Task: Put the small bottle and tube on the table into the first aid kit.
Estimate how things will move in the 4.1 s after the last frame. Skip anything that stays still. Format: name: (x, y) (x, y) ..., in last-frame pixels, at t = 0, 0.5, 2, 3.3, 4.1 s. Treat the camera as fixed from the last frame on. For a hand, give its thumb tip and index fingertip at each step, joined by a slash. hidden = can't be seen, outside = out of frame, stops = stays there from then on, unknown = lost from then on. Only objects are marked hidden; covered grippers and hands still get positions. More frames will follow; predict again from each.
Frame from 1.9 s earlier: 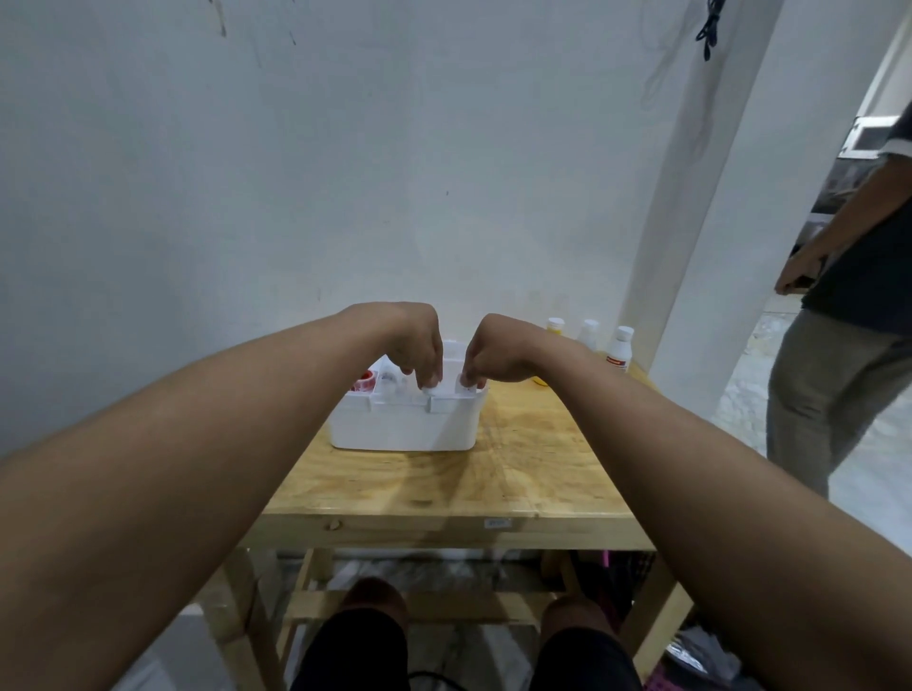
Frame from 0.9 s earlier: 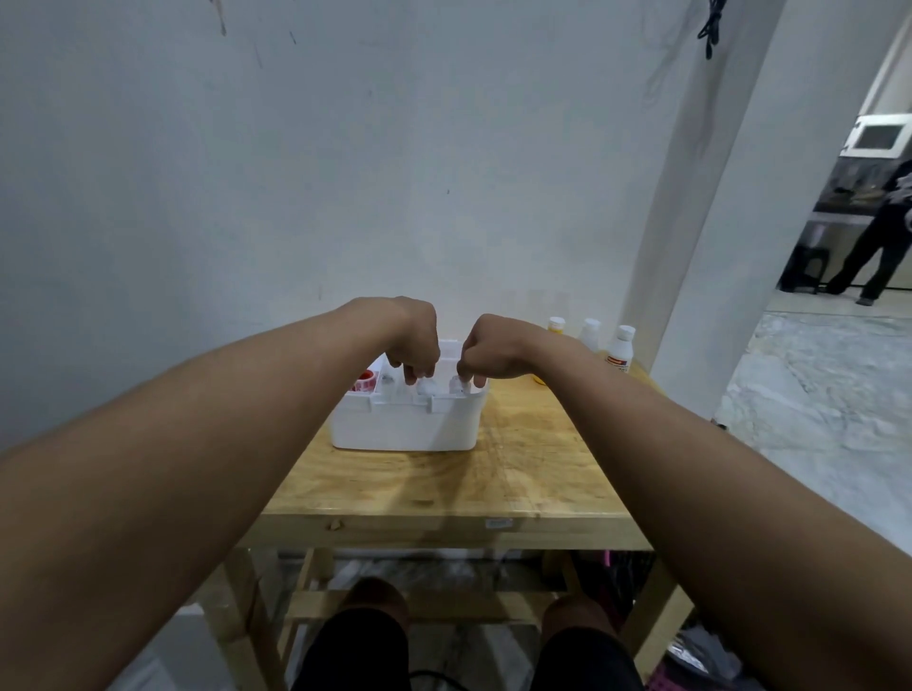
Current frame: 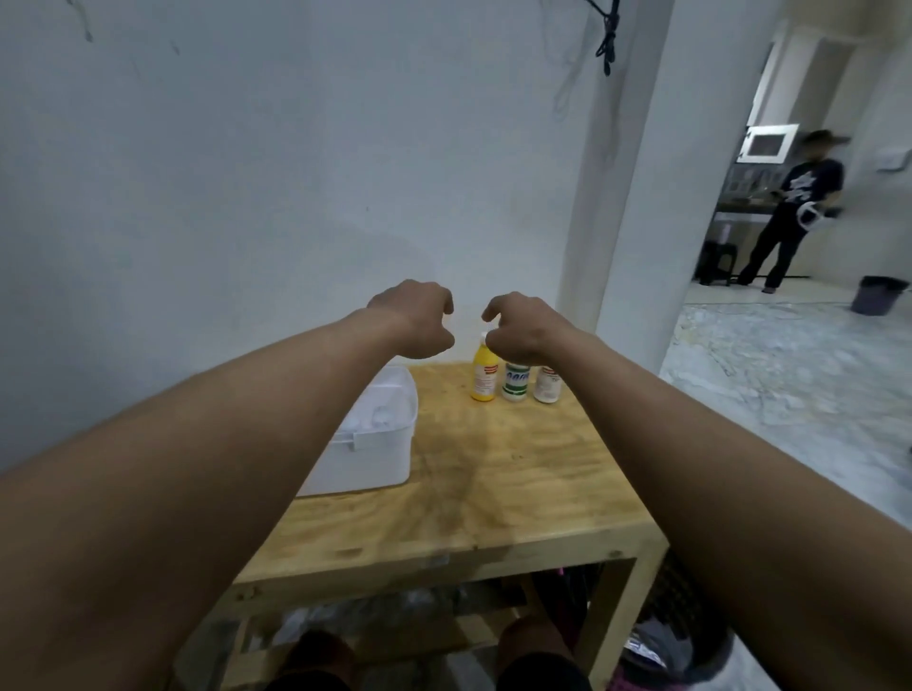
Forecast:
yellow bottle with white cap: (484, 372) (484, 372) (354, 342) (346, 395) (346, 390)
white bottle with green label: (516, 378) (516, 378) (407, 327) (386, 387) (389, 382)
left hand: (448, 336)/(449, 307) (500, 350)/(490, 314) (356, 297)/(365, 285) (352, 372)/(359, 355) (365, 346)/(377, 332)
right hand: (495, 333)/(485, 313) (527, 337)/(522, 319) (408, 295)/(421, 279) (379, 378)/(388, 355) (430, 338)/(414, 325)

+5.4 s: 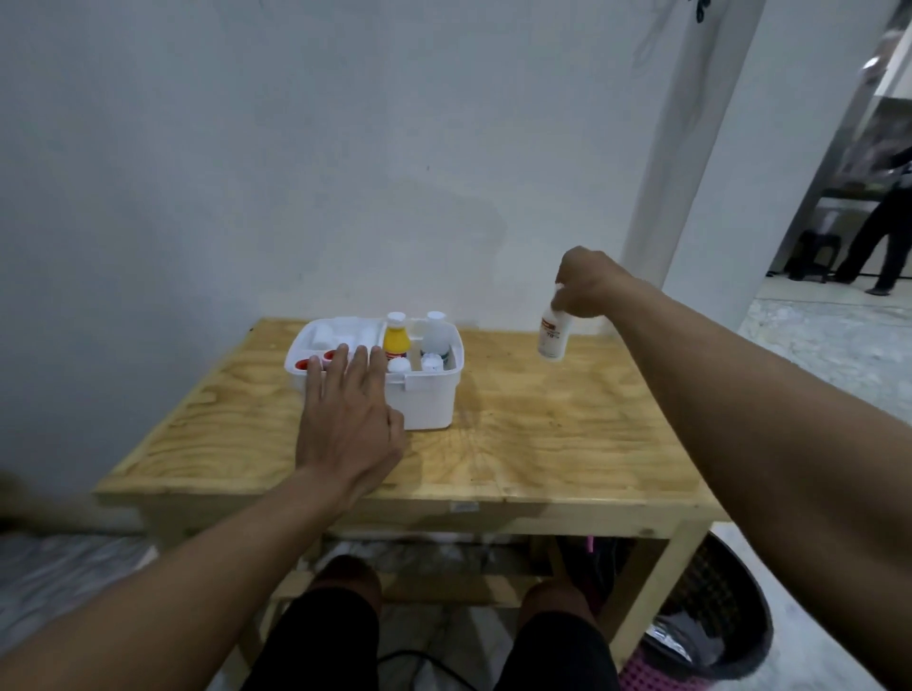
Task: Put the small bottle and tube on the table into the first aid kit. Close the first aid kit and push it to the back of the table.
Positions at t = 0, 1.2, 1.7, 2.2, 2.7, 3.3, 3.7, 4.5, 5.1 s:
white first aid kit with clear lid: (379, 382) (379, 382) (379, 382) (379, 382) (379, 382) (375, 382) (374, 382) (370, 378) (361, 375)
white bottle with red label: (554, 329) (414, 345) stops
left hand: (386, 408)/(370, 360) (400, 388)/(377, 355) (400, 387)/(379, 349) (344, 300)/(341, 280) (317, 301)/(311, 325) (312, 318)/(308, 328) (313, 314)/(314, 321) (304, 288)/(327, 271) (343, 303)/(338, 300)
right hand: (558, 301)/(564, 291) (424, 328)/(420, 317) (426, 337)/(426, 333) (430, 281)/(447, 301) (446, 298)/(452, 323) (443, 320)/(454, 331) (450, 322)/(451, 326) (470, 238)/(450, 275) (419, 317)/(439, 301)

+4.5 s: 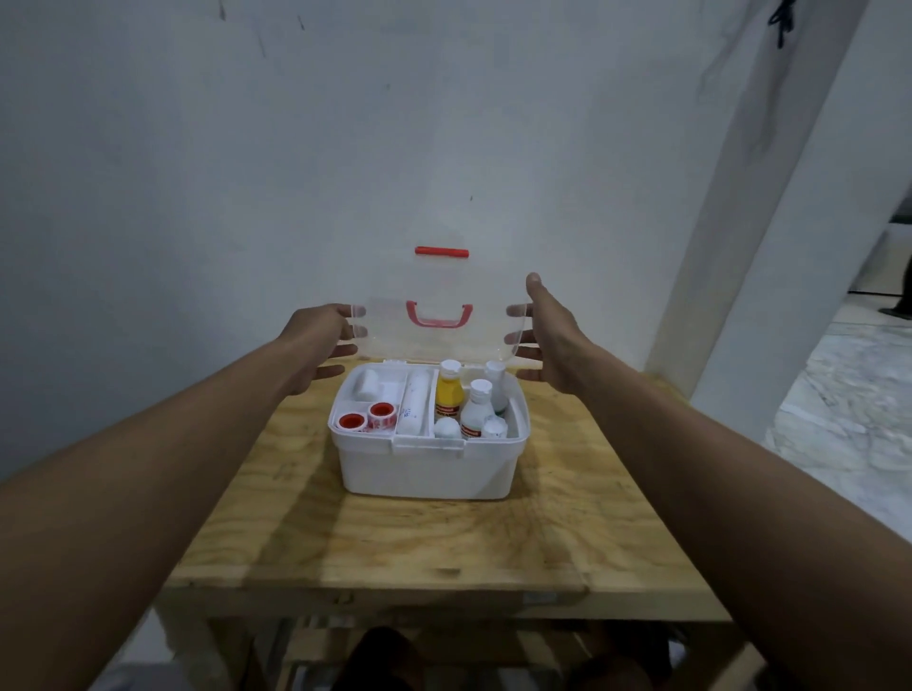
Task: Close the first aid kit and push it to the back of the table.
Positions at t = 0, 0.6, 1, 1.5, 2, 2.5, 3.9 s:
white first aid kit with clear lid: (430, 446) (430, 450) (431, 462) (431, 459) (432, 455) (453, 437) (502, 356)
left hand: (341, 333)/(366, 312) (395, 355)/(384, 348) (431, 447)/(389, 359) (423, 461)/(383, 362) (409, 463)/(358, 362) (413, 448)/(372, 357) (479, 370)/(442, 310)
right hand: (529, 278)/(501, 316) (479, 370)/(494, 348) (452, 433)/(484, 367) (445, 455)/(488, 365) (457, 471)/(503, 367) (491, 456)/(521, 377) (516, 384)/(536, 343)

